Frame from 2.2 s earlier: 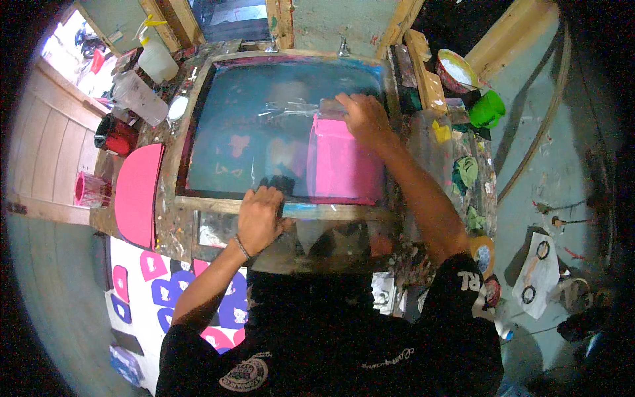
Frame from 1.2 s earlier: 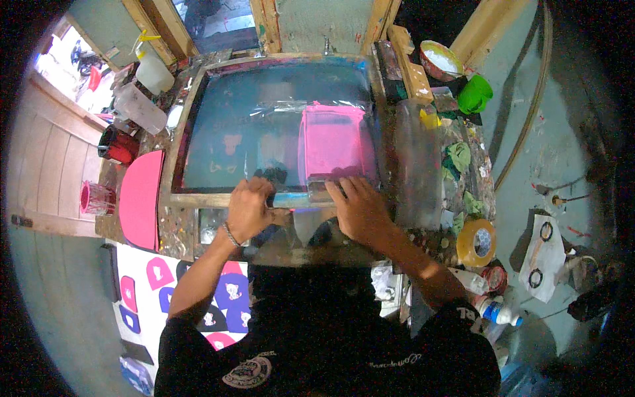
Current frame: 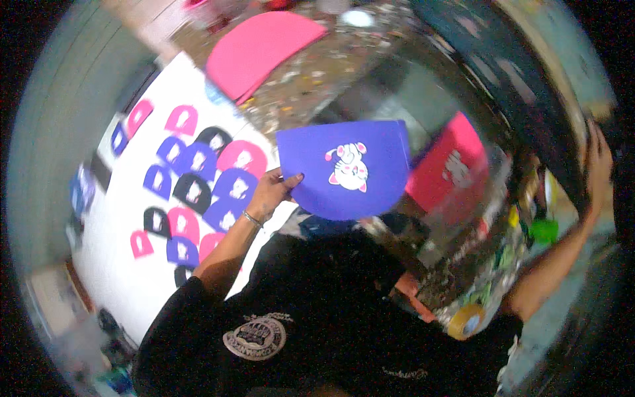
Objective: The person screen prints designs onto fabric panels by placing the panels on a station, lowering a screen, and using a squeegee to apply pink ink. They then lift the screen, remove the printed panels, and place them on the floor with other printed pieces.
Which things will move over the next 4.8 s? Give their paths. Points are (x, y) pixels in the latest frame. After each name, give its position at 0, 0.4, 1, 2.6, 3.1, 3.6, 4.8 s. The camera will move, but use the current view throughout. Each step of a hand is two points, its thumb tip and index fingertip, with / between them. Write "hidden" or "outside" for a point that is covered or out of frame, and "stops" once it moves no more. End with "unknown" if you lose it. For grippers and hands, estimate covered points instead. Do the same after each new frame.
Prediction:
purple cat-print fabric panel: (345, 168) (226, 221) (227, 284) hidden hidden hidden hidden
left hand: (301, 174)/(301, 175) (226, 250)/(227, 246) (241, 292)/(243, 291) (397, 185)/(423, 155) stops

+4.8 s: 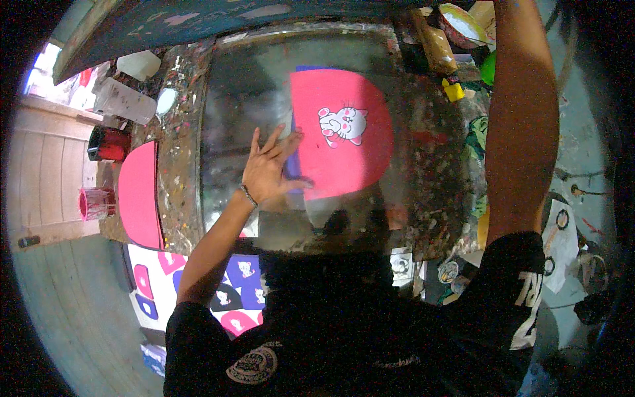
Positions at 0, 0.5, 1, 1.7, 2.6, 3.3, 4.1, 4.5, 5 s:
wooden screen printing frame: (223, 17) (220, 18) (224, 16) (229, 15) (275, 105) (279, 107) (271, 100) (224, 15) outside
small squeegee: hidden hidden hidden hidden (341, 137) (337, 77) (346, 162) hidden hidden
pink cat-print fabric panel: (341, 130) (343, 129) (342, 129) (336, 123) (326, 195) (326, 195) (326, 195) (334, 133) (265, 206)
left hand: (308, 186)/(300, 135) (310, 185)/(301, 134) (310, 184)/(300, 133) (373, 165)/(369, 126) (289, 199)/(273, 178) (287, 200)/(274, 182) (274, 193)/(254, 170) (314, 167)/(303, 139) (229, 261)/(224, 260)
right hand: outside outside outside outside (355, 142)/(343, 122) (347, 79)/(337, 66) (350, 179)/(352, 151) outside outside

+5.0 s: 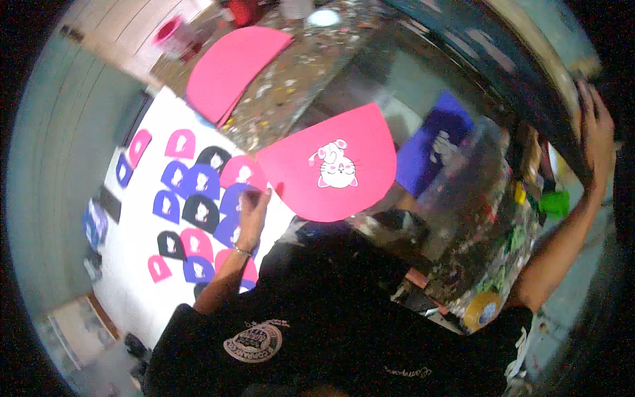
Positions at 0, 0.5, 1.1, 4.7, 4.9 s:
wooden screen printing frame: (511, 65) (502, 56) (492, 47) (479, 31) (485, 33)
pink cat-print fabric panel: (332, 166) (270, 218) (252, 319) hidden hidden
left hand: (273, 186)/(264, 181) (240, 258)/(244, 257) (263, 326)/(262, 325) (391, 178)/(412, 140) (391, 178)/(411, 140)

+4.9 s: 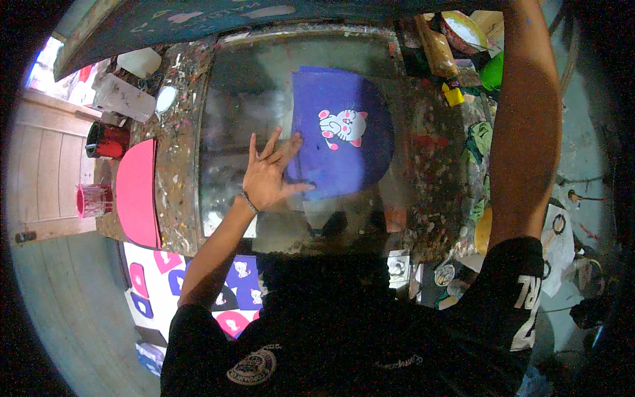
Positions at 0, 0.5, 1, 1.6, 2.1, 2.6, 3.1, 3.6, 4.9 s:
wooden screen printing frame: (223, 17) (223, 19) (229, 15) (275, 96) (275, 108) (281, 108) (282, 110) (256, 79) hidden
small squeegee: hidden hidden hidden (349, 150) (346, 157) (337, 81) (341, 158) (347, 100) hidden
purple cat-print fabric panel: (342, 131) (343, 130) (344, 129) (327, 195) (327, 195) (327, 195) (327, 195) (327, 195) (239, 289)
left hand: (309, 187)/(300, 141) (309, 190)/(301, 139) (325, 167)/(319, 129) (292, 191)/(269, 160) (306, 204)/(287, 180) (305, 203)/(291, 182) (301, 204)/(290, 183) (273, 134)/(242, 100) (248, 323)/(250, 320)
right hand: outside outside outside (353, 165)/(363, 135) (364, 159)/(349, 133) (350, 84)/(338, 69) (353, 159)/(342, 144) (343, 119)/(363, 70) unknown

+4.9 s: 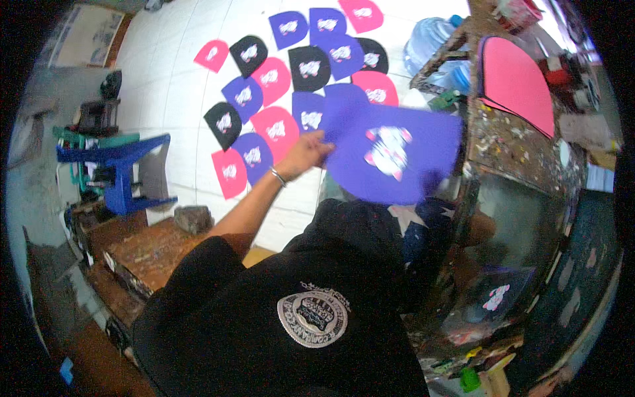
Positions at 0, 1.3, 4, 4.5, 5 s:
purple cat-print fabric panel: (390, 152) (299, 173) stops
left hand: (339, 149)/(338, 147) (348, 144)/(344, 141) (472, 253)/(501, 254) (472, 253)/(502, 255) (476, 310)/(493, 312)

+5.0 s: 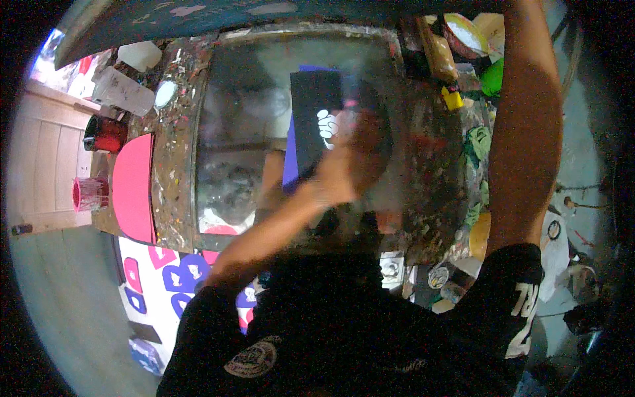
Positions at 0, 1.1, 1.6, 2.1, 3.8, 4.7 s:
wooden screen printing frame: hidden (273, 105) (279, 105) (281, 106) hidden outside
small squeegee: hidden (340, 159) (336, 73) (338, 166) hidden hidden
black cat-print fabric panel: (337, 130) hidden hidden hidden (228, 322) (323, 322)
left hand: (376, 162)/(378, 126) (284, 200)/(275, 178) (286, 201)/(277, 180) (285, 200)/(275, 179) (247, 342)/(246, 339) (316, 308)/(319, 305)

